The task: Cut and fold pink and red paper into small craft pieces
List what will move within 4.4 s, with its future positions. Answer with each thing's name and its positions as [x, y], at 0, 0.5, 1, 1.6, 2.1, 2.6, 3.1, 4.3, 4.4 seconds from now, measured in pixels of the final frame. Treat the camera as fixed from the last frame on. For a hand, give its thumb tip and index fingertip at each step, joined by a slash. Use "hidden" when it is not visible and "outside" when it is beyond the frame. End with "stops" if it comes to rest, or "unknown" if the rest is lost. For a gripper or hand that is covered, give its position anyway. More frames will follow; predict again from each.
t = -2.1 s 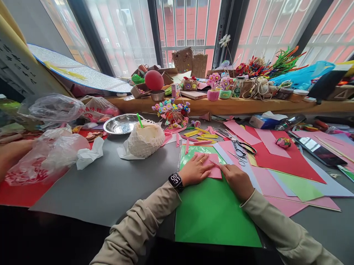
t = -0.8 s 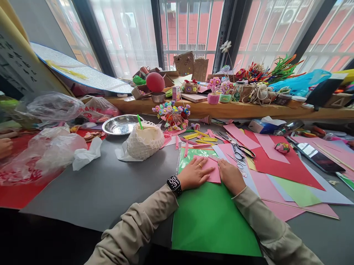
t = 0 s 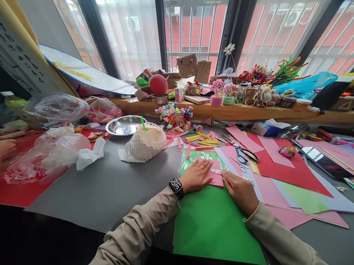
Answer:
small pink ruler: [228, 175] [234, 186] [236, 192] [231, 174] [227, 165] [226, 164] [225, 165] [219, 172] [216, 174]
left hand: [213, 179]/[214, 164] [212, 179]/[214, 166] [212, 180]/[214, 166] [212, 180]/[214, 165] [212, 180]/[214, 166] [212, 181]/[213, 166] [219, 182]/[219, 164] [213, 180]/[216, 163] [213, 182]/[215, 165]
right hand: [224, 179]/[220, 173] [231, 195]/[224, 185] [230, 200]/[226, 188] [224, 178]/[222, 171] [220, 168]/[219, 162] [220, 168]/[219, 162] [219, 170]/[218, 162] [217, 176]/[213, 173] [218, 181]/[213, 177]

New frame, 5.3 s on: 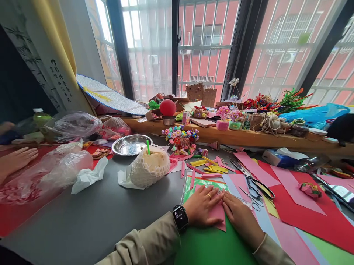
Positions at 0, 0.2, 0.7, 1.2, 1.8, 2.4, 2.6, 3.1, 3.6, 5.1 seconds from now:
pink paper piece: [216, 211] [216, 209] [216, 208] [216, 212] [217, 209] [215, 205] [214, 205] [214, 206] [214, 204] [212, 201]
small pink ruler: [231, 199] [231, 197] [230, 198] [232, 202] [234, 223] [237, 228] [234, 210] [231, 200] [240, 230] [223, 191]
left hand: [224, 224]/[225, 195] [223, 223]/[223, 193] [221, 216]/[220, 191] [220, 207]/[218, 188] [218, 203]/[218, 190] [216, 201]/[214, 186] [216, 199]/[212, 186] [219, 202]/[211, 185] [212, 197]/[212, 185] [217, 207]/[208, 187]
right hand: [224, 203]/[217, 195] [223, 204]/[218, 195] [222, 205]/[219, 193] [224, 209]/[219, 197] [234, 241]/[223, 223] [233, 251]/[226, 223] [228, 229]/[222, 208] [224, 215]/[221, 198] [237, 256]/[227, 228] [226, 192]/[224, 193]

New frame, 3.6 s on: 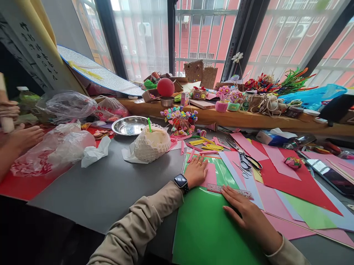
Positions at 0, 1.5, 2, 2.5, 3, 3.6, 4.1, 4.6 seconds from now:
small pink ruler: [230, 191] [218, 165] [217, 166] [216, 164] [213, 164] [215, 180] [217, 192] [216, 166]
left hand: [208, 170]/[208, 160] [211, 177]/[205, 162] [211, 177]/[207, 159] [213, 177]/[208, 164] [206, 170]/[208, 162] [209, 171]/[209, 162] [209, 172]/[209, 162] [208, 169]/[209, 162]
right hand: [226, 208]/[220, 191] [220, 165]/[219, 166] [217, 165]/[216, 165] [218, 165]/[216, 165] [216, 167]/[215, 167] [218, 182]/[214, 179] [224, 197]/[215, 192] [218, 168]/[217, 167]

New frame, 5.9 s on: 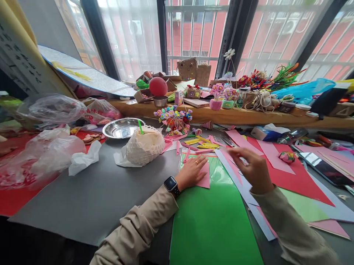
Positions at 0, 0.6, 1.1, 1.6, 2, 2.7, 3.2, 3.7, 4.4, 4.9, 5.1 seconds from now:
pink paper piece: [203, 174] [204, 164] [213, 159] [207, 161] [208, 167] [213, 156] [215, 155] [210, 157] [209, 143] [219, 144] [218, 145]
small pink ruler: [231, 151] [228, 159] [228, 159] [228, 159] [228, 159] hidden hidden hidden hidden hidden hidden
left hand: [207, 175]/[210, 160] [209, 172]/[212, 173] [203, 160]/[203, 158] [203, 161]/[202, 164] [206, 168]/[204, 171] [194, 154]/[193, 157] [191, 152]/[191, 152] [189, 151]/[189, 150] [202, 142]/[203, 130] [215, 137]/[213, 138] [215, 139]/[212, 140]
right hand: [231, 160]/[226, 154] [212, 175]/[208, 169] [225, 157]/[222, 160] [215, 165]/[215, 154] [209, 174]/[206, 159] [229, 157]/[225, 153] [244, 153]/[225, 148] [226, 151]/[223, 144] [215, 140]/[212, 142] [222, 141]/[217, 141] [222, 142]/[217, 142]

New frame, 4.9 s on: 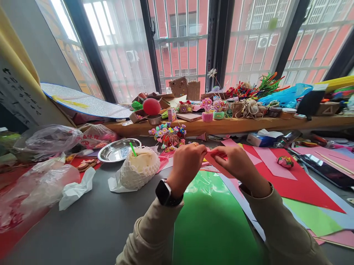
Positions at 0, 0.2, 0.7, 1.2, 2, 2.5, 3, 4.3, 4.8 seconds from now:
pink paper piece: [211, 158] [211, 160] [214, 161] [215, 162] [214, 190] [214, 189] [215, 191] [229, 189] [212, 172]
pink paper piece: hidden hidden hidden hidden hidden hidden hidden [192, 189] [183, 187]
left hand: [206, 152]/[205, 153] [206, 154]/[204, 155] [212, 155]/[207, 156] [211, 153]/[206, 158] [209, 171]/[210, 173] [209, 171]/[209, 171] [210, 172]/[209, 172] [209, 176]/[198, 175] [192, 171]/[185, 172]
right hand: [214, 155]/[210, 154] [214, 156]/[210, 156] [216, 154]/[213, 158] [216, 153]/[212, 156] [217, 172]/[217, 176] [218, 174]/[218, 177] [219, 176]/[220, 177] [219, 174]/[218, 174] [220, 170]/[216, 169]

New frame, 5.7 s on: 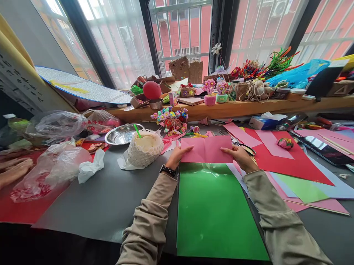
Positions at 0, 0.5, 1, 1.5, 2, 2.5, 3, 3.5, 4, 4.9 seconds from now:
pink paper piece: [218, 149] [220, 147] [222, 145] [217, 141] [206, 149] [199, 149] [211, 161] [212, 161] [212, 161] [211, 157]
left hand: [193, 147]/[192, 149] [194, 147]/[193, 145] [190, 144]/[189, 146] [198, 146]/[196, 144] [205, 150]/[208, 158] [199, 147]/[202, 150] [212, 158]/[214, 160] [212, 160]/[211, 163] [211, 159]/[210, 162] [209, 156]/[209, 158]
right hand: [222, 149]/[220, 149] [223, 148]/[223, 147] [226, 145]/[226, 144] [222, 145]/[223, 143] [218, 150]/[214, 141] [212, 159]/[201, 150] [213, 151]/[210, 151] stops

